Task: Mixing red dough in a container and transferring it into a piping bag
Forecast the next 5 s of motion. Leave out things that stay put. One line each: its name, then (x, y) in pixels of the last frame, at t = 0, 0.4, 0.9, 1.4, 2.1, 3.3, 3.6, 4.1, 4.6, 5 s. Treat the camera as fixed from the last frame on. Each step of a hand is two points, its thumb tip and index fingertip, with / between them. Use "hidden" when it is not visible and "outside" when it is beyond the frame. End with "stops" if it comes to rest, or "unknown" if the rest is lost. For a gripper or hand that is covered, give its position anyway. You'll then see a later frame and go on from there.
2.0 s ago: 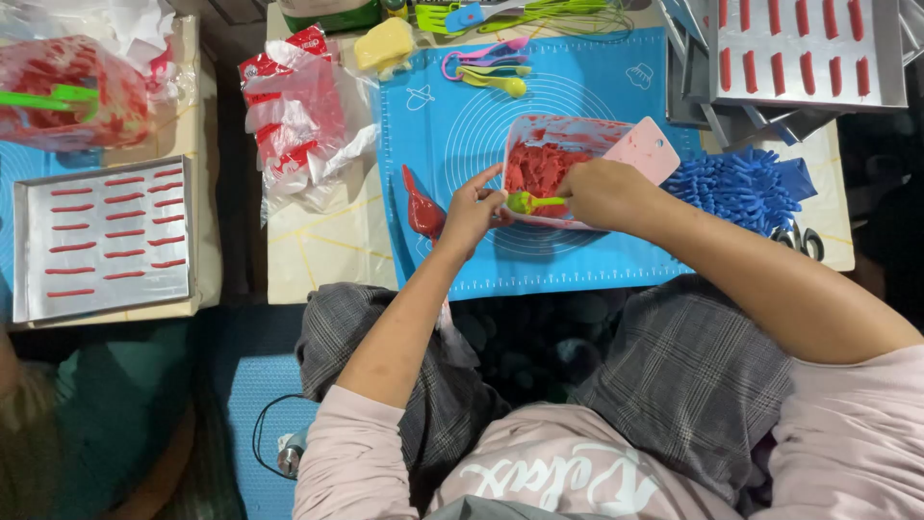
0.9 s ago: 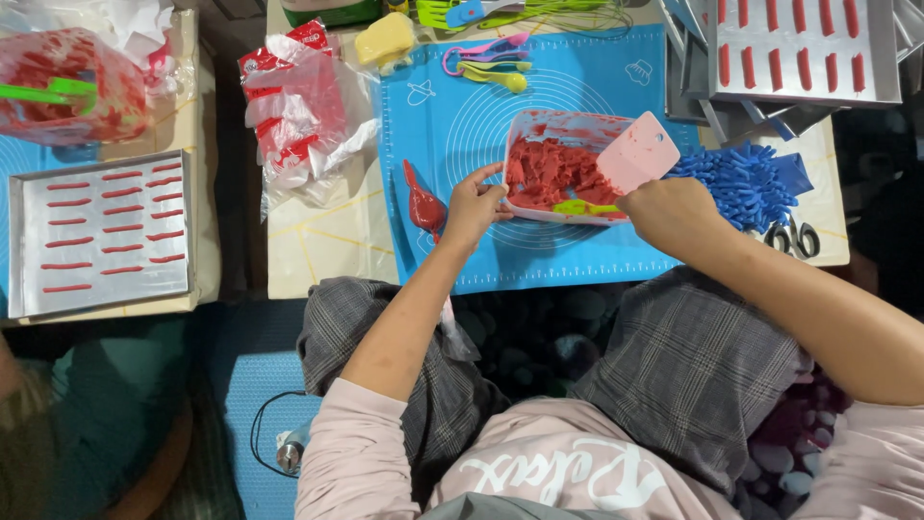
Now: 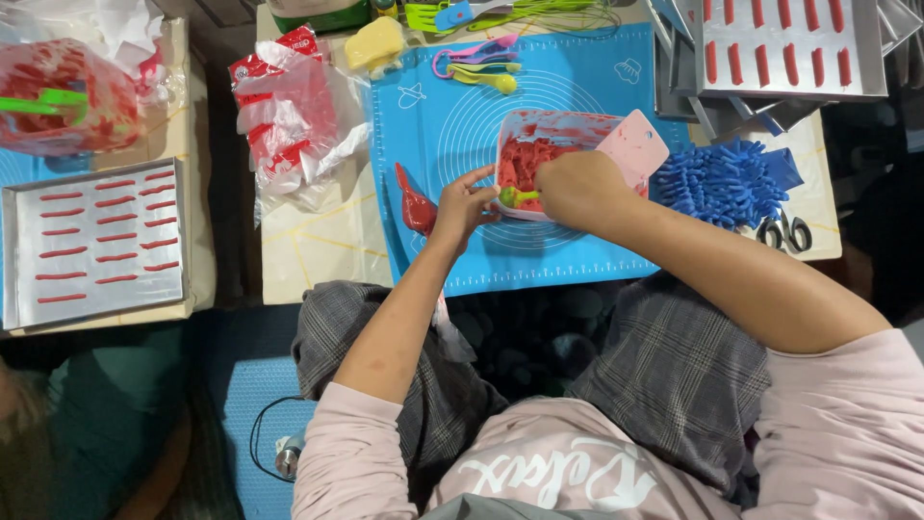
clear plastic container of red dough: (563, 165) (565, 167) (565, 167) (566, 166) (570, 172) (572, 168) (561, 177) (557, 178) (557, 183) (558, 187)
small lime-green spatula: (534, 195) (554, 204) (609, 210) (616, 210) (626, 200) (637, 190) (618, 196) (596, 198) (576, 165) (560, 165)
left hand: (498, 187)/(493, 165) (498, 188)/(494, 166) (497, 187)/(494, 167) (497, 185)/(495, 167) (497, 186)/(497, 169) (490, 195)/(494, 174) (486, 206)/(487, 185) (484, 207)/(484, 189) (483, 192)/(477, 166) (486, 196)/(485, 165)
right hand: (545, 193)/(559, 196) (583, 203)/(583, 207) (644, 209)/(646, 216) (642, 208)/(637, 210) (660, 191)/(653, 191) (688, 188)/(668, 178) (657, 193)/(652, 194) (626, 201)/(619, 201) (603, 171)/(599, 166) (584, 179)/(567, 159)

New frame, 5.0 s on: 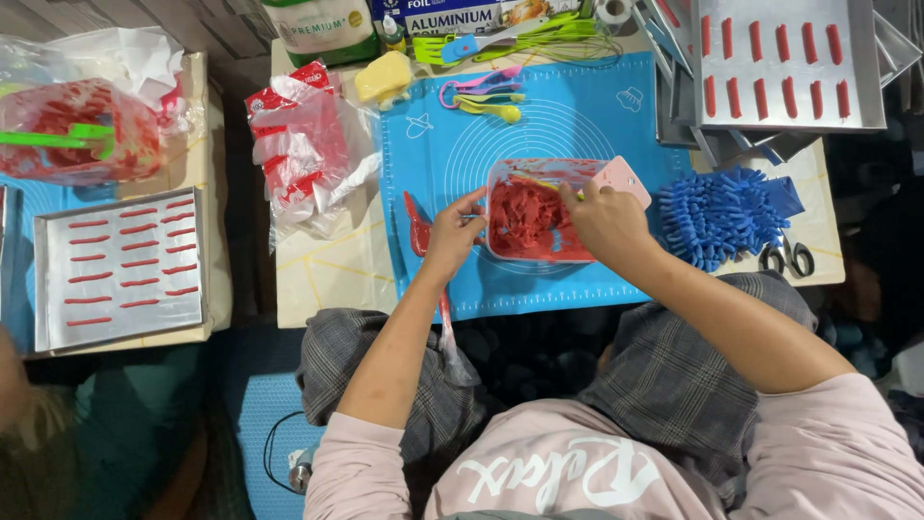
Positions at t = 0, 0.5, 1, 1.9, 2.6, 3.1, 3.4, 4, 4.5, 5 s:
small lime-green spatula: (559, 189) (586, 213) (569, 200) (548, 222) (550, 188) (586, 191) (583, 196) (541, 204) (553, 223) (556, 222)
right hand: (582, 203)/(565, 183) (616, 237)/(599, 214) (591, 217)/(578, 199) (588, 225)/(552, 216) (584, 197)/(558, 185) (629, 209)/(606, 195) (613, 218)/(596, 200) (572, 219)/(548, 204) (600, 240)/(577, 229) (616, 236)/(597, 233)

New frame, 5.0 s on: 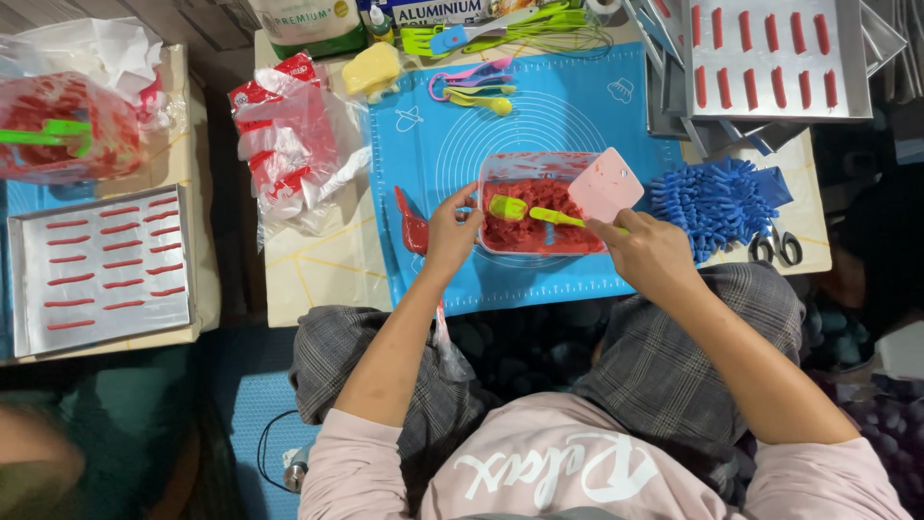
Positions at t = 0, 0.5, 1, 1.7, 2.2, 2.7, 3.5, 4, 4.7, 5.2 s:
clear plastic container of red dough: (550, 204) (545, 204) (535, 216) stops
small lime-green spatula: (549, 215) (545, 217) (546, 201) (472, 167) (484, 166) (477, 163) (486, 171) (488, 175) (490, 174) (479, 172)
pink plastic dough scraper: (605, 186) (605, 186) (605, 186) (583, 186) (522, 196) (514, 221) (530, 201) (514, 215) (510, 218) (527, 200)
left hand: (478, 215)/(477, 185) (480, 215)/(477, 185) (506, 217)/(508, 179) (474, 162)/(480, 156) (488, 163)/(493, 154) (484, 167)/(489, 156) (490, 164)/(497, 159) (494, 168)/(501, 163) (496, 170)/(501, 165) (486, 165)/(491, 161)
right hand: (609, 228)/(590, 225) (591, 231)/(573, 223) (580, 207)/(559, 192) (599, 185)/(599, 181) (547, 184)/(540, 190) (550, 213)/(543, 224) (574, 192)/(567, 199) (542, 207)/(538, 210) (541, 213)/(540, 220) (571, 198)/(568, 202)

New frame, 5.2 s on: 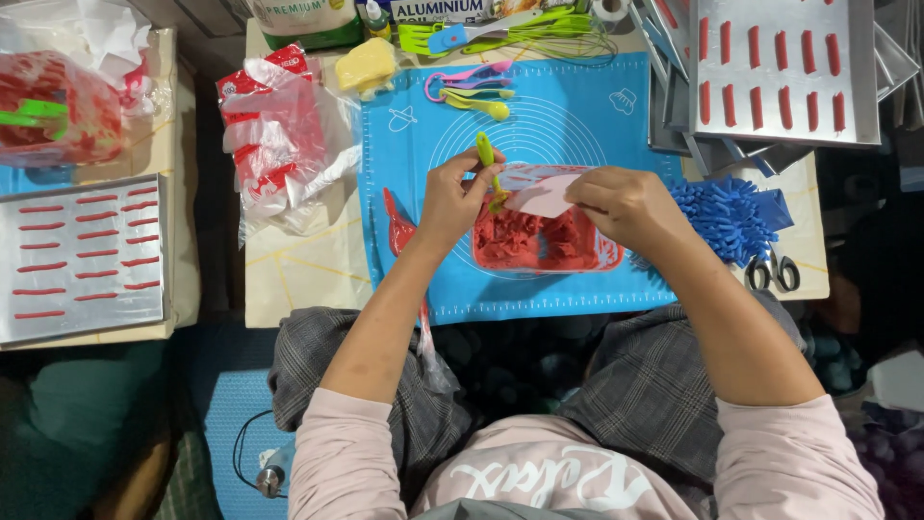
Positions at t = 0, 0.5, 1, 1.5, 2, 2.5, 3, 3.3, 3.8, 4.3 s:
small lime-green spatula: (491, 170) (477, 162) (512, 207) (514, 206) (508, 210) (488, 181) (491, 179) (482, 172) (468, 191) (485, 216)
pink plastic dough scraper: (546, 195) (564, 200) (566, 199) (563, 202) (566, 208) (575, 214) (555, 198) (547, 227) (584, 183) (581, 190)
left hand: (497, 164)/(503, 160) (477, 149)/(483, 143) (517, 200)/(519, 192) (515, 200)/(520, 192) (510, 204)/(516, 197) (487, 172)/(492, 165) (487, 165)/(492, 159) (476, 157)/(481, 149) (467, 153)/(486, 187) (485, 197)/(498, 211)
right hand: (581, 200)/(578, 204) (582, 202)/(586, 199) (577, 195)/(590, 192) (575, 201)/(585, 201) (582, 205)/(591, 206) (595, 215)/(603, 206) (584, 189)/(565, 193) (568, 212)/(556, 220) (604, 184)/(610, 166) (597, 193)/(600, 190)

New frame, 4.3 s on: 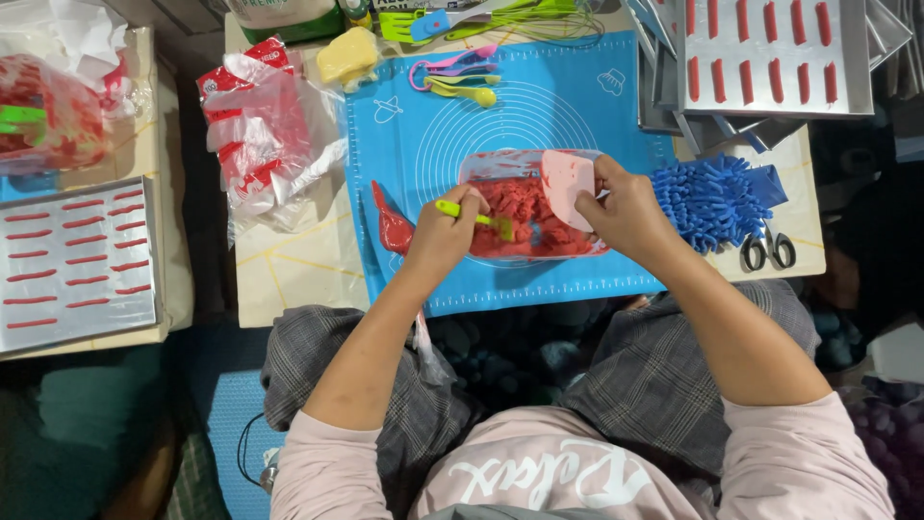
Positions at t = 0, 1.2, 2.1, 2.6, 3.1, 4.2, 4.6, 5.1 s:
small lime-green spatula: (475, 217) (484, 221) (468, 208) (448, 196) (459, 204) (463, 178) (469, 181) (473, 191)
pink plastic dough scraper: (570, 189) (547, 191) (557, 172) (547, 187) (544, 188) (550, 194) (552, 190) (522, 186)
left hand: (475, 198)/(488, 212) (484, 209)/(490, 210) (460, 193)/(469, 198) (432, 189)/(445, 188) (444, 193)/(458, 195) (462, 164)/(474, 173) (476, 172)/(485, 193) (489, 183)/(496, 188)
right hand: (587, 191)/(589, 188) (567, 206)/(577, 204) (577, 187)/(580, 189) (562, 216)/(570, 221) (560, 212)/(567, 216) (598, 186)/(583, 187) (589, 190)/(591, 193) (543, 194)/(543, 195)

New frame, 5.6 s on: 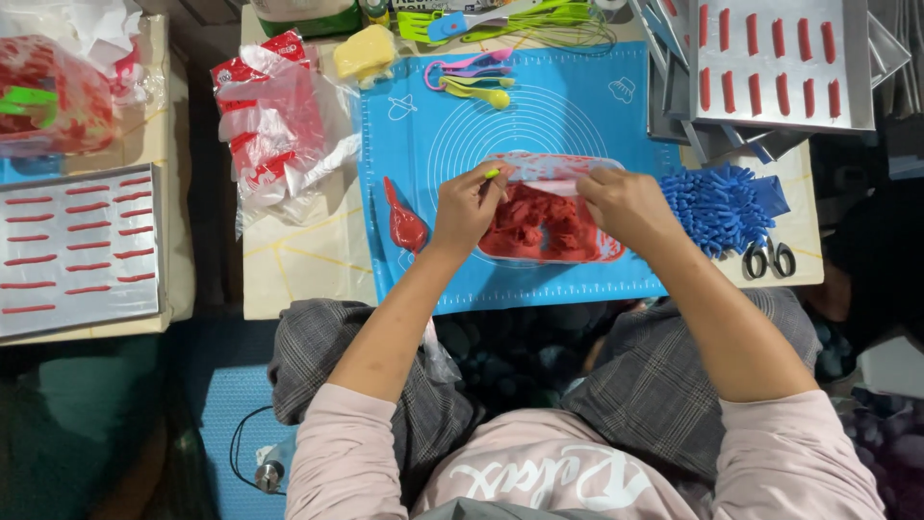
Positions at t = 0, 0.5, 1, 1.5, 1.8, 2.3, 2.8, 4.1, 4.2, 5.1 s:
clear plastic container of red dough: (550, 207) (563, 213) (568, 212) (567, 212) (566, 210) (570, 213) (565, 207) (570, 211) (569, 211) (595, 166)
small lime-green spatula: (492, 176) (486, 166) (483, 190) (487, 189) (488, 187) (489, 188) (490, 188) (491, 189) (490, 185) (540, 176)
pink plastic dough scraper: (556, 186) (633, 194) (615, 200) (602, 179) (594, 175) (584, 205) (611, 175) (594, 217) (597, 217) (628, 177)
left hand: (509, 173)/(515, 173) (497, 167)/(505, 150) (493, 186)/(498, 174) (501, 186)/(501, 182) (504, 187)/(501, 182) (506, 187)/(501, 184) (505, 183)/(502, 177) (508, 185)/(509, 181) (507, 182)/(509, 177) (494, 198)/(474, 173)
right hand: (586, 196)/(585, 194) (645, 211)/(661, 210) (649, 217)/(644, 209) (618, 199)/(619, 189) (599, 188)/(596, 184) (590, 201)/(591, 202) (618, 192)/(622, 177) (606, 217)/(605, 193) (613, 212)/(625, 200) (666, 161)/(680, 166)

